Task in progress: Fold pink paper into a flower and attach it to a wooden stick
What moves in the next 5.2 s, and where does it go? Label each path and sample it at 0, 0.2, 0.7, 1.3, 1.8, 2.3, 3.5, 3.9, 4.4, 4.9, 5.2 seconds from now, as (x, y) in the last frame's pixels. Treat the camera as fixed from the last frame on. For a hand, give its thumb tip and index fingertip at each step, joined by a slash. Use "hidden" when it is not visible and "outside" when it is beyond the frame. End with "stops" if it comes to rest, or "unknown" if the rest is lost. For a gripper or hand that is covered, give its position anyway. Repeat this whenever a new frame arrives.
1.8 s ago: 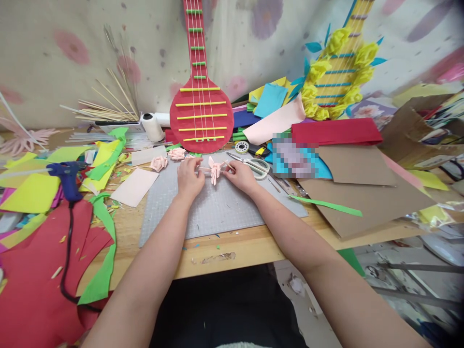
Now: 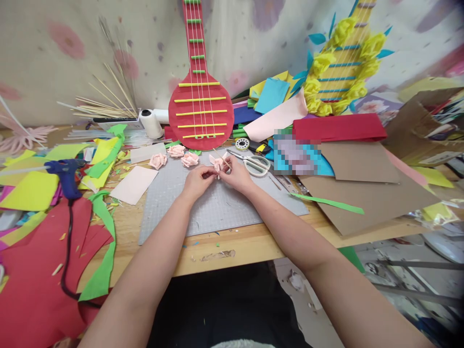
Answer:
thin wooden stick: (225, 162) (225, 162) (224, 160) (222, 158) (223, 157) (224, 162) (227, 154) (227, 155) (226, 155) (220, 152) (220, 154)
left hand: (214, 176)/(218, 174) (214, 176)/(217, 174) (216, 176)/(216, 175) (218, 176)/(219, 171) (217, 170)/(216, 170) (205, 168)/(206, 168) (216, 174)/(219, 167) (215, 174)/(220, 167) (215, 174)/(220, 166) (211, 167)/(211, 159) (212, 168)/(212, 160)

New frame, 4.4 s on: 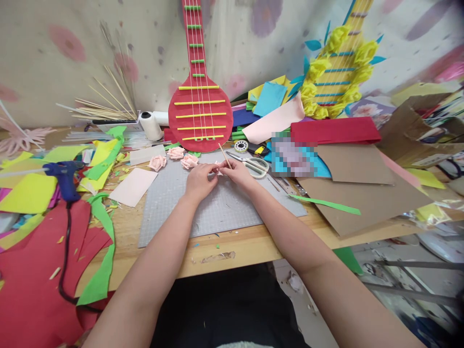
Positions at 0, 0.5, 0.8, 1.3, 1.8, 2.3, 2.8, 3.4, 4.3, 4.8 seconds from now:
folded pink paper flower: (218, 170) (213, 164) (213, 164) (215, 165) (215, 168) (216, 169) (216, 170) (216, 171) (210, 164) (208, 163)
thin wooden stick: (225, 157) (220, 155) (219, 156) (218, 157) (219, 158) (221, 158) (228, 154) (232, 153) (215, 154) (212, 156)
left hand: (215, 176)/(219, 168) (211, 169)/(210, 161) (212, 170)/(211, 162) (212, 171)/(214, 163) (210, 172)/(215, 169) (211, 172)/(213, 173) (215, 172)/(211, 169) (211, 171)/(212, 170) (208, 170)/(211, 169) (208, 170)/(209, 173)
right hand: (219, 170)/(220, 169) (218, 169)/(216, 161) (217, 170)/(215, 162) (218, 170)/(215, 162) (220, 171)/(217, 165) (218, 173)/(219, 165) (220, 169)/(224, 161) (219, 163)/(227, 159) (214, 171)/(214, 155) (216, 172)/(213, 157)

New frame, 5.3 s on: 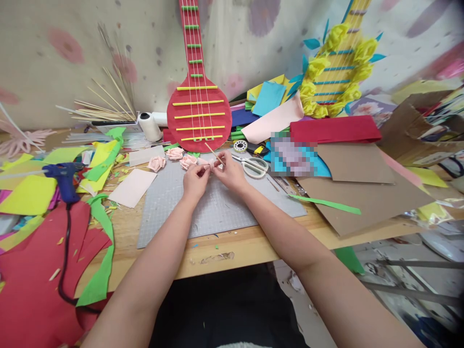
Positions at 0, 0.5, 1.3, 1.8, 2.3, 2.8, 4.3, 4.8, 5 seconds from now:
folded pink paper flower: (210, 164) (211, 165) (215, 170) (213, 174) (215, 175) (215, 177) (216, 174) (210, 156) (205, 161)
thin wooden stick: (215, 155) (218, 152) (219, 157) (218, 160) (216, 161) (216, 159) (225, 154) (207, 148) (207, 180)
right hand: (213, 168)/(217, 160) (213, 168)/(218, 158) (218, 173)/(218, 162) (219, 175)/(217, 166) (217, 175)/(216, 165) (219, 173)/(217, 164) (220, 168)/(223, 159) (220, 167)/(211, 160) (216, 173)/(206, 166)

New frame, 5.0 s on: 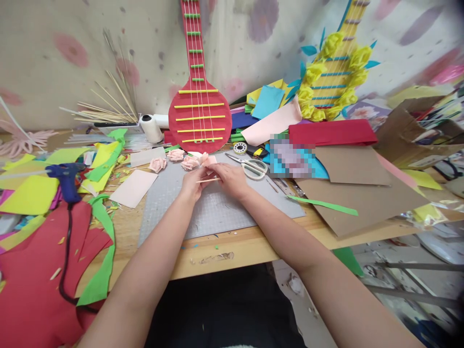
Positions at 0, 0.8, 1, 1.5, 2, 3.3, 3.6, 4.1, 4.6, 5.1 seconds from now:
thin wooden stick: (207, 181) (214, 179) (213, 175) (218, 171) (214, 170) (215, 169) (215, 169) (212, 174) stops
left hand: (211, 167)/(210, 165) (202, 167)/(200, 164) (203, 169)/(202, 166) (209, 172)/(208, 166) (207, 170)/(197, 167) stops
right hand: (217, 174)/(207, 168) (208, 182)/(217, 174) (210, 178)/(221, 172) (217, 171)/(222, 171) (217, 171)/(220, 175) (214, 169)/(222, 165) (215, 173)/(220, 167) (213, 175)/(218, 176) (213, 174)/(219, 179) (217, 172)/(220, 182)

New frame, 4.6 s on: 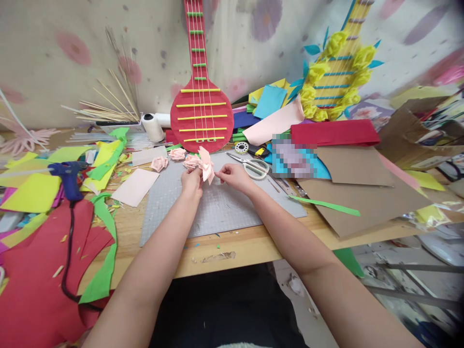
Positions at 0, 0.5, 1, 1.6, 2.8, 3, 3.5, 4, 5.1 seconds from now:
folded pink paper flower: (205, 165) (210, 166) (213, 166) (216, 164) (215, 164) (215, 164) (215, 164) (215, 165) (212, 172)

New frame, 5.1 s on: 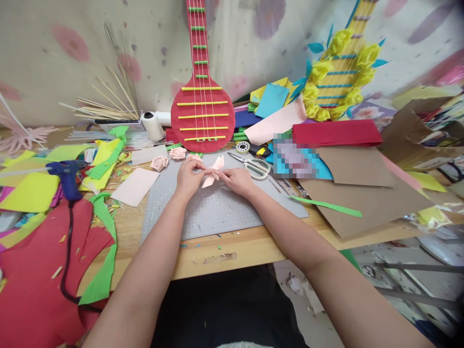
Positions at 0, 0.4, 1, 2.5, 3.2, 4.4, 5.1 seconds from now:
thin wooden stick: (210, 169) (209, 169) (210, 167) (222, 157) (216, 165) (222, 162) (219, 164)
left hand: (210, 170)/(205, 171) (211, 170)/(211, 168) (211, 170)/(210, 167) (206, 170)/(201, 164) (211, 180)/(214, 168) (211, 176)/(219, 169) (211, 173)/(216, 163)
right hand: (215, 172)/(222, 183) (215, 171)/(223, 180) (215, 169)/(222, 178) (220, 170)/(219, 170) stops

